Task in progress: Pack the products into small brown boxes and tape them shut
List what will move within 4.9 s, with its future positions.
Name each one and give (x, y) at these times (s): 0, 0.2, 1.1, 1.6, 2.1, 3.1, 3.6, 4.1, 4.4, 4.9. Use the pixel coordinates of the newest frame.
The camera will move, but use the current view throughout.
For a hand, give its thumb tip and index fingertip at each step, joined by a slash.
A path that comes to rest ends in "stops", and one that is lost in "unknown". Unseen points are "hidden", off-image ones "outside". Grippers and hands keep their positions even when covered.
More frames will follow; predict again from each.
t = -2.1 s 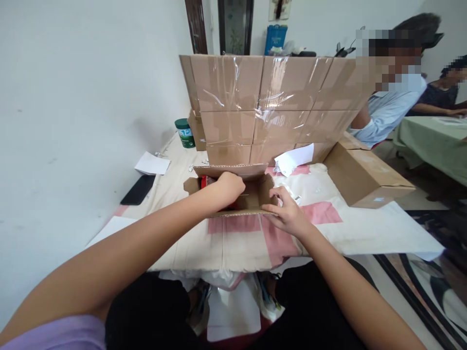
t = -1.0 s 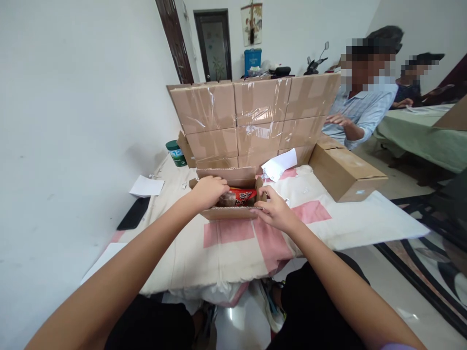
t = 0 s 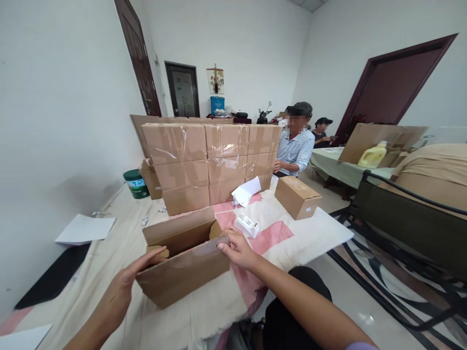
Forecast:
small brown cardboard box: (185, 261) (188, 259) (193, 260) (200, 257) stops
left hand: (128, 263)/(162, 250) (155, 260)/(151, 236) (159, 261)/(165, 254) (168, 276)/(169, 251) (167, 278)/(168, 252) unknown
right hand: (217, 245)/(224, 250) (219, 239)/(218, 219) (220, 238)/(209, 236) (247, 222)/(245, 216) (254, 230)/(248, 219) (252, 219)/(252, 215) unknown

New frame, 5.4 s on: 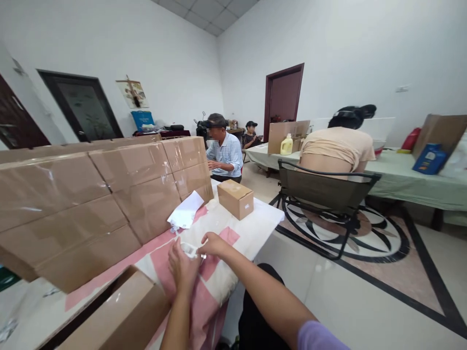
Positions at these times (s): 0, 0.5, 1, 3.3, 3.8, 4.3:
small brown cardboard box: (117, 316) (117, 316) (117, 316) outside outside outside
right hand: (199, 255)/(202, 245) (203, 255)/(203, 250) (200, 256)/(203, 250) (160, 315)/(166, 290) (120, 335)/(134, 260) (129, 339)/(131, 270)

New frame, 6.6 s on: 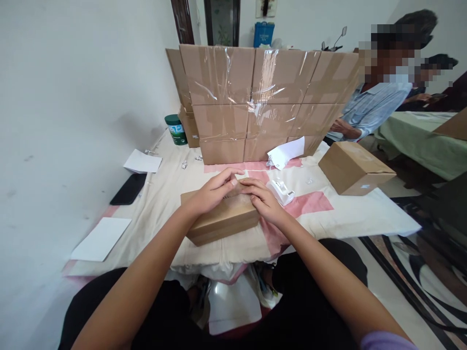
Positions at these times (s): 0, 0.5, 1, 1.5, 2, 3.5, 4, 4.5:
folded white label sheet: (143, 162) (143, 162) (143, 162) (143, 162) (143, 162) (143, 162) (142, 159) (167, 151)
left hand: (238, 181)/(244, 176) (238, 195)/(244, 182) (235, 188)/(237, 181) (232, 188)/(236, 182) (224, 184)/(230, 181) (144, 186)/(144, 180) (148, 169)/(140, 164) (157, 170)/(165, 169)
right hand: (250, 196)/(239, 194) (251, 197)/(239, 194) (252, 207)/(236, 201) (252, 215)/(236, 206) (275, 181)/(269, 177) unknown

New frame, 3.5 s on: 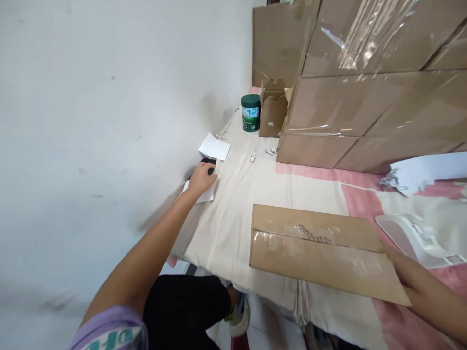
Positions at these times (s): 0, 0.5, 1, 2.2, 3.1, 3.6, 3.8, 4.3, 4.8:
folded white label sheet: (215, 148) (215, 145) (253, 146) outside outside (297, 304) outside (326, 345) outside
small white sticker: hidden hidden hidden hidden hidden hidden (293, 341) (313, 313) (317, 317)
left hand: (214, 175)/(214, 168) (218, 156)/(211, 149) (236, 167)/(242, 166) outside outside outside outside/(294, 330) outside/(320, 313) outside/(322, 318)

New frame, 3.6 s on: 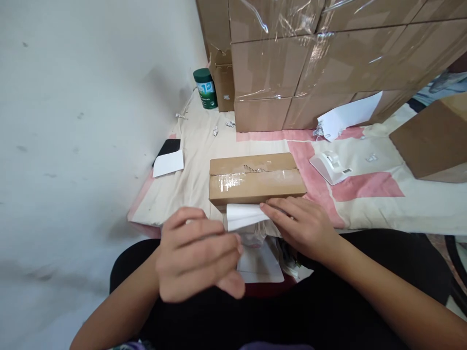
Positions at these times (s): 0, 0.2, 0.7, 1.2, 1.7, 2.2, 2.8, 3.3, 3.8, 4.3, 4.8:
small brown cardboard box: (255, 179) (255, 179) (255, 179) (255, 179) (255, 179) (255, 179) (255, 179) (255, 179) (255, 179) (241, 183) (242, 185)
folded white label sheet: (247, 216) (250, 231) (257, 223) (254, 238) (254, 228) (189, 125) (199, 134) stops
small white sticker: hidden (216, 202) (237, 197) (239, 198) (239, 185) hidden hidden (285, 177) (321, 183) (284, 192) (280, 192)
left hand: (237, 280)/(233, 247) (217, 221)/(221, 201) (242, 222)/(239, 193) (241, 220)/(240, 194) (248, 231)/(241, 183) (188, 128)/(173, 117) (185, 124)/(172, 119) (276, 176)/(259, 122) (284, 178)/(281, 150) (238, 162)/(229, 155) (238, 164)/(229, 156)
right hand: (277, 216)/(261, 210) (276, 234)/(260, 233) (274, 231)/(261, 228) (274, 227)/(277, 212) (271, 218)/(282, 234) (276, 215)/(278, 224) (294, 221)/(286, 220) (319, 210)/(320, 197) (323, 182)/(323, 190) (281, 194)/(287, 197) (276, 191)/(284, 196)

